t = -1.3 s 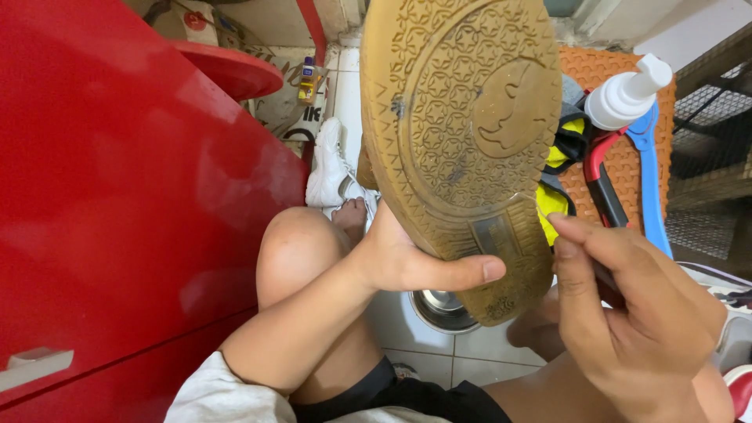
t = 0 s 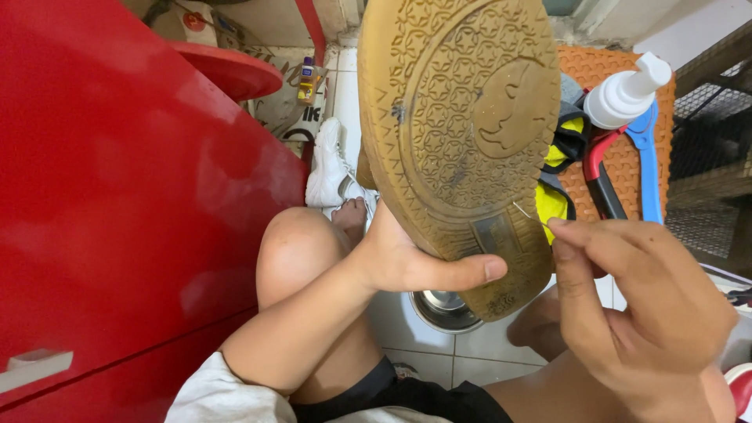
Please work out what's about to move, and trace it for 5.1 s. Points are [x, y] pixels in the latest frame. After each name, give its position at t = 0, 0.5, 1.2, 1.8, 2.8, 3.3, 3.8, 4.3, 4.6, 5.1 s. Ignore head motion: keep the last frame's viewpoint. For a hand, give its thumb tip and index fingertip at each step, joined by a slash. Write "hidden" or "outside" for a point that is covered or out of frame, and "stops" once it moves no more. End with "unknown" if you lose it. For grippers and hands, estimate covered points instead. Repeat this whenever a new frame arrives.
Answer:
shoe with tan rubber sole: [466, 148] [466, 147] [468, 150] [467, 149] [468, 149] [478, 153] [480, 152] [475, 152] [467, 152] [450, 141]
thin metal pick tool: [545, 223] [548, 222] [551, 221] [544, 228] [544, 234] [528, 243] [524, 239] [550, 231] [598, 227] [565, 231]
left hand: [498, 262]/[495, 173] [497, 262]/[494, 174] [498, 264]/[496, 178] [499, 263]/[498, 182] [499, 263]/[501, 184] [501, 274]/[508, 194] [502, 272]/[506, 196] [499, 271]/[502, 191] [475, 258]/[489, 174] [457, 235]/[478, 168]
right hand: [565, 230]/[564, 228] [568, 229]/[568, 227] [574, 225]/[569, 223] [567, 235]/[561, 231] [568, 244]/[565, 240] [557, 252]/[549, 244] [552, 250]/[543, 243] [576, 239]/[568, 233] [614, 244]/[626, 230] [586, 237]/[589, 231]

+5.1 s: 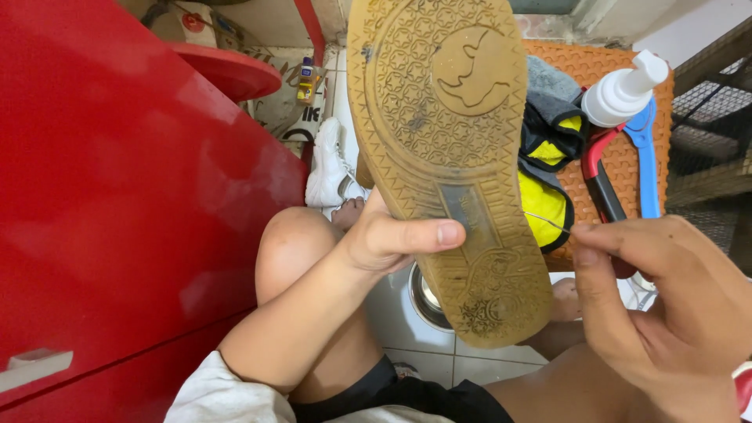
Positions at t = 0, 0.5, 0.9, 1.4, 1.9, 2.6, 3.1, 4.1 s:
shoe with tan rubber sole: [449, 141] [452, 148] [447, 148] [446, 150] [445, 151] [448, 156] [428, 141] [428, 140]
thin metal pick tool: [564, 230] [559, 229] [564, 232] [562, 229] [562, 229] [562, 231] [535, 261] [515, 273]
left hand: [456, 235]/[476, 168] [462, 242]/[480, 168] [462, 242]/[477, 171] [466, 243]/[476, 170] [469, 245]/[478, 172] [478, 250]/[487, 179] [459, 232]/[461, 161] [460, 230]/[462, 157]
right hand: [585, 236]/[587, 230] [583, 236]/[577, 230] [585, 240]/[584, 232] [585, 234]/[577, 227] [582, 238]/[577, 230] [581, 238]/[580, 234] [566, 277]/[552, 254] [548, 281]/[531, 273]

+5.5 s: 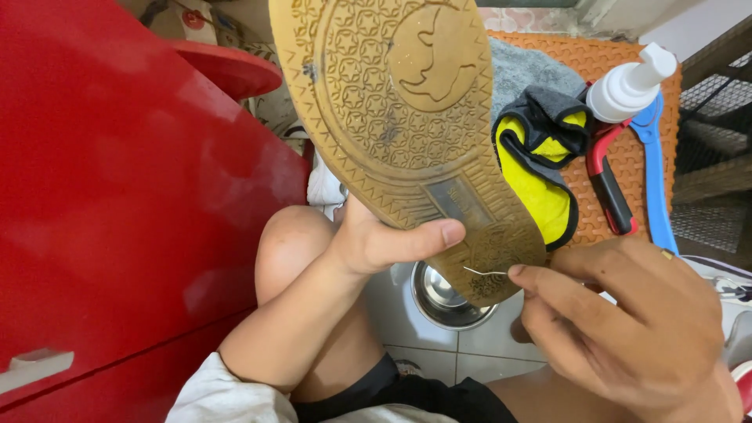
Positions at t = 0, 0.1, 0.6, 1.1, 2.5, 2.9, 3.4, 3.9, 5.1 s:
shoe with tan rubber sole: [410, 139] [415, 140] [409, 139] [409, 139] [389, 123] stops
thin metal pick tool: [503, 274] [506, 273] [497, 277] [504, 269] [534, 257] [527, 261] [532, 262] [531, 263] [523, 267]
left hand: [453, 228]/[451, 156] [456, 228]/[456, 164] [452, 229]/[448, 151] [452, 227]/[446, 151] [433, 210]/[431, 137] [433, 212]/[431, 135] [435, 212]/[431, 137] [436, 211]/[435, 137] [433, 208]/[429, 134]
right hand: [533, 278]/[521, 273] [535, 278]/[522, 273] [524, 285]/[514, 278] [538, 273]/[521, 270] [564, 264]/[547, 255] [558, 264]/[542, 259] [558, 272]/[546, 259] [561, 266]/[544, 258] [557, 271]/[541, 269]

